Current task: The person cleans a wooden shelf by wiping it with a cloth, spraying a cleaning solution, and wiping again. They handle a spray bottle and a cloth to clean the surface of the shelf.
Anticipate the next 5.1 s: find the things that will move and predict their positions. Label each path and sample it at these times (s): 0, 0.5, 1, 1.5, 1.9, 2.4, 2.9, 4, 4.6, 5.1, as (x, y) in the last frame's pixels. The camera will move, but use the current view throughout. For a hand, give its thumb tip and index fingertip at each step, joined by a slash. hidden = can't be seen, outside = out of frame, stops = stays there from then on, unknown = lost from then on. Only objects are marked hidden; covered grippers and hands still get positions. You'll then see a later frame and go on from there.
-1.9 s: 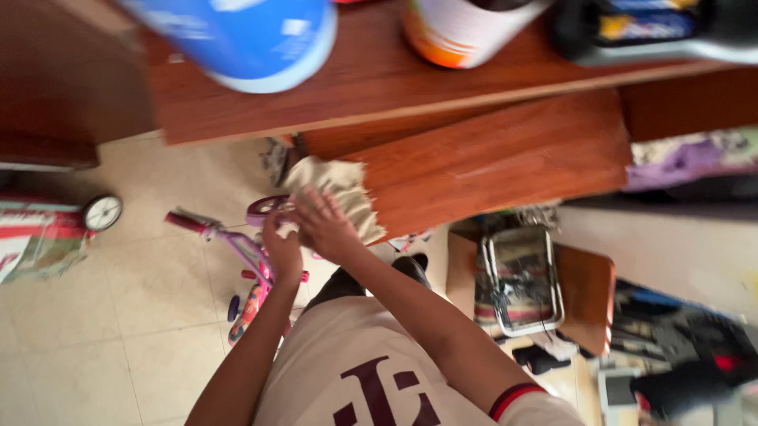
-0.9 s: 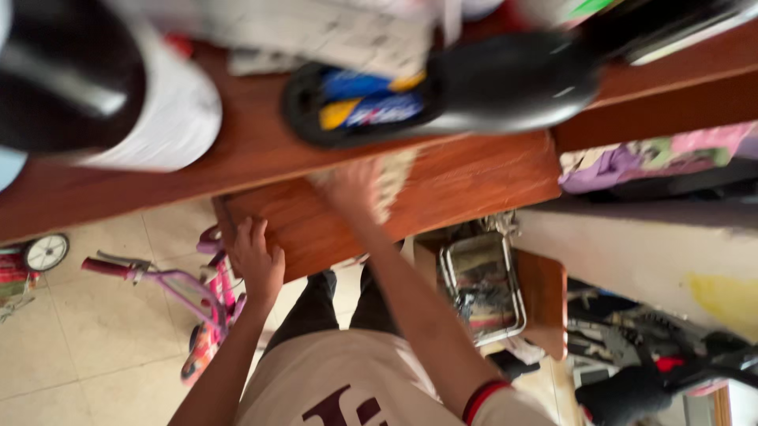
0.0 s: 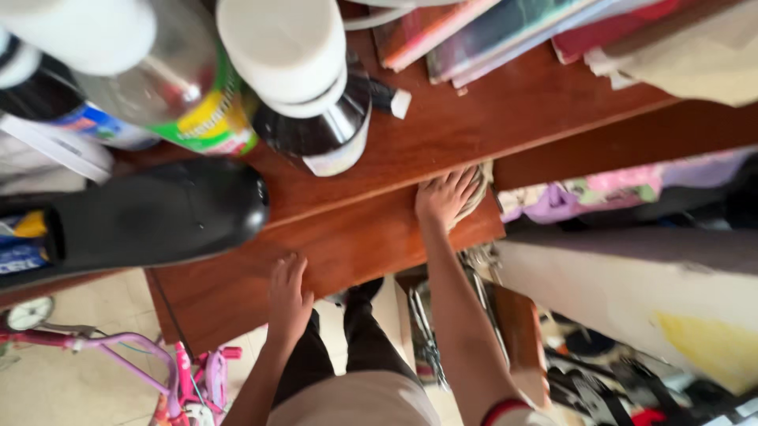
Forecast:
beige frayed cloth: (469, 189) (334, 210) (441, 154) (444, 202) (452, 203) (454, 179) (323, 219) (198, 220) (251, 269) (368, 232)
left hand: (308, 290)/(304, 258) (278, 250)/(285, 228) (329, 261)/(342, 236) (321, 272)/(334, 239) (351, 303)/(341, 242) (335, 297)/(326, 246) (244, 307)/(234, 284) (126, 310)/(141, 297) (200, 308)/(197, 280) (325, 326)/(335, 308)
right hand: (429, 170)/(457, 154) (327, 250)/(325, 214) (400, 143)/(425, 125) (413, 213)/(449, 191) (418, 195)/(444, 180) (428, 201)/(445, 175) (278, 231)/(285, 212) (182, 247)/(153, 225) (249, 313)/(231, 289) (359, 234)/(368, 206)

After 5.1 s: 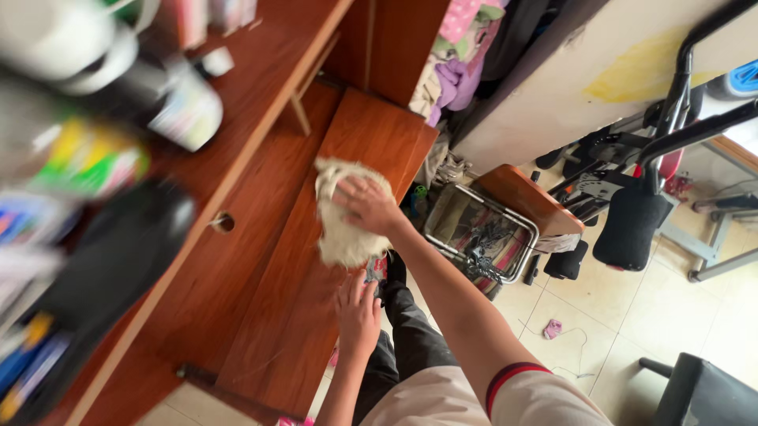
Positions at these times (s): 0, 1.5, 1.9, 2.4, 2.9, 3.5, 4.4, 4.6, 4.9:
beige frayed cloth: (351, 213) (483, 299) (519, 310) (548, 311) (643, 297) outside (742, 128) (680, 134) (680, 134)
spray bottle with yellow-green liquid: hidden hidden hidden hidden outside outside outside outside (749, 189)
left hand: (379, 300)/(374, 282) (341, 391)/(311, 372) (339, 404)/(312, 392) (467, 333)/(462, 318) (646, 315)/(634, 297) (741, 238)/(735, 238) (752, 142)/(735, 133) (734, 162)/(714, 157) (699, 198)/(686, 192)
right hand: (345, 220)/(333, 196) (504, 292)/(499, 287) (537, 306)/(530, 299) (576, 309)/(562, 307) (674, 320)/(657, 302) outside outside outside outside

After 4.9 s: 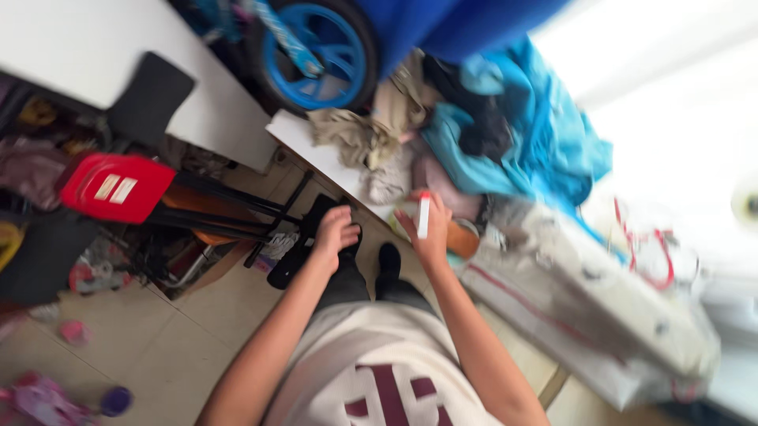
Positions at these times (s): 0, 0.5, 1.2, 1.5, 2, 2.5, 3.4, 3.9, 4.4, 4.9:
spray bottle with yellow-green liquid: (411, 220) (322, 283) outside outside outside outside outside outside outside outside
left hand: (347, 218)/(350, 210) (278, 298)/(290, 283) outside outside outside outside outside outside outside outside
right hand: (394, 216)/(407, 202) (265, 342)/(264, 332) outside outside outside outside outside outside outside outside

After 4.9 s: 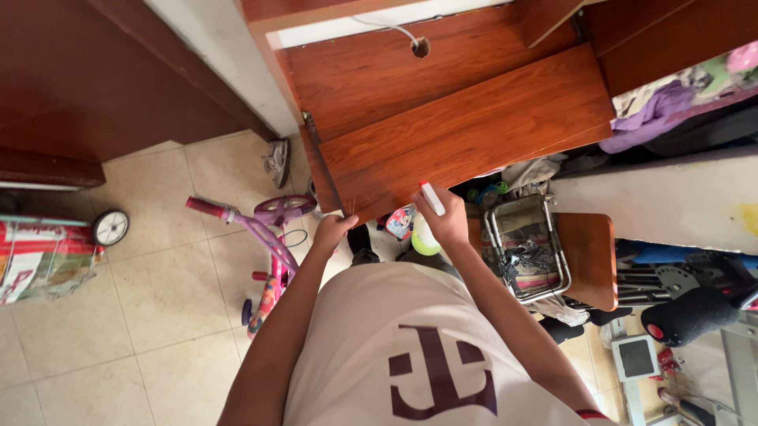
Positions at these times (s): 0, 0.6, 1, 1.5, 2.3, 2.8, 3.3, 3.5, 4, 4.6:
spray bottle with yellow-green liquid: (426, 228) (424, 230) (415, 233) (430, 239) (446, 224) (455, 245) (430, 245) (445, 233) (480, 214) (503, 223)
left hand: (355, 218)/(347, 233) (284, 238)/(295, 223) (291, 225)/(287, 233) (291, 210)/(270, 181) (320, 190)/(331, 185) (324, 194)/(334, 189) (331, 192)/(333, 189) (333, 191)/(336, 187) (364, 177)/(366, 172) (400, 186)/(401, 182)
right hand: (415, 197)/(421, 198) (414, 196)/(420, 199) (397, 200)/(404, 203) (411, 198)/(417, 208) (441, 172)/(441, 186) (438, 198)/(437, 202) (397, 211)/(408, 201) (427, 182)/(429, 185) (477, 166)/(473, 175) (476, 184)/(474, 188)

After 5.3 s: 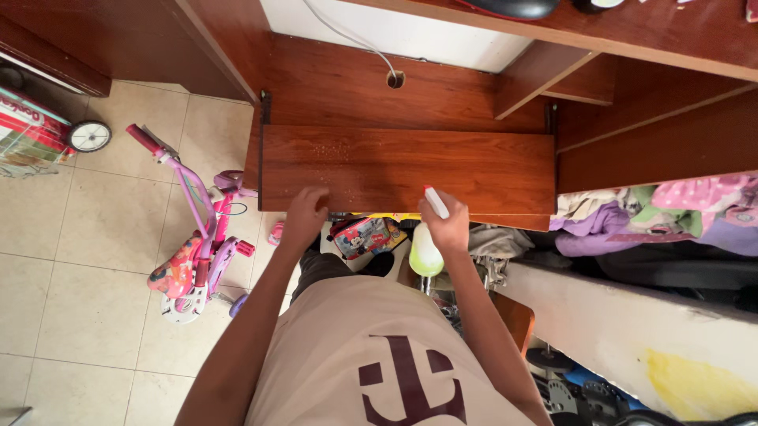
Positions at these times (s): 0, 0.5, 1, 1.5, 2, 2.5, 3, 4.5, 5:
spray bottle with yellow-green liquid: (428, 243) (445, 283) (474, 275) (471, 289) (496, 281) (485, 291) (533, 278) (530, 289) (512, 293)
left hand: (325, 208)/(325, 190) (366, 236)/(371, 205) (386, 243)/(399, 226) (425, 259)/(441, 244) (433, 246)/(446, 236) (423, 242)/(436, 231) (446, 228)/(460, 216) (454, 255)/(463, 244) (425, 226)/(432, 219)
right hand: (423, 202)/(425, 204) (433, 246)/(434, 243) (476, 231)/(474, 236) (473, 245)/(469, 245) (511, 240)/(508, 237) (496, 247)/(492, 246) (560, 240)/(551, 242) (567, 260)/(561, 259) (537, 259)/(530, 258)

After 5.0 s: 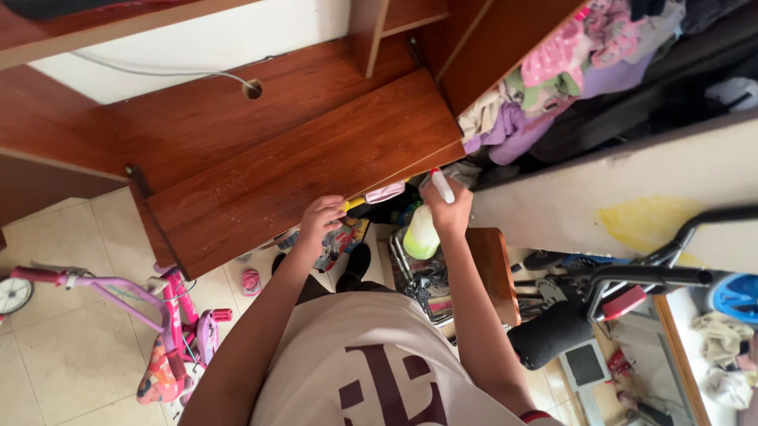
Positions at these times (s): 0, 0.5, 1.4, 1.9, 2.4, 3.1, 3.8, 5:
spray bottle with yellow-green liquid: (424, 227) (306, 267) (282, 259) (324, 315) (417, 379) outside (699, 415) outside
off-white rag: (725, 388) (725, 388) (725, 388) (725, 388) (725, 388) (725, 388) (725, 388) (681, 389)
left hand: (334, 207)/(340, 198) (219, 257)/(218, 247) (196, 260)/(188, 246) (293, 304)/(305, 279) (397, 398)/(427, 340) outside/(581, 421) (643, 409)/(672, 387) (664, 373)/(658, 372)
right hand: (428, 186)/(426, 188) (274, 239)/(277, 233) (297, 220)/(297, 226) (352, 284)/(351, 289) (429, 387)/(442, 379) outside outside (693, 414)/(700, 399)

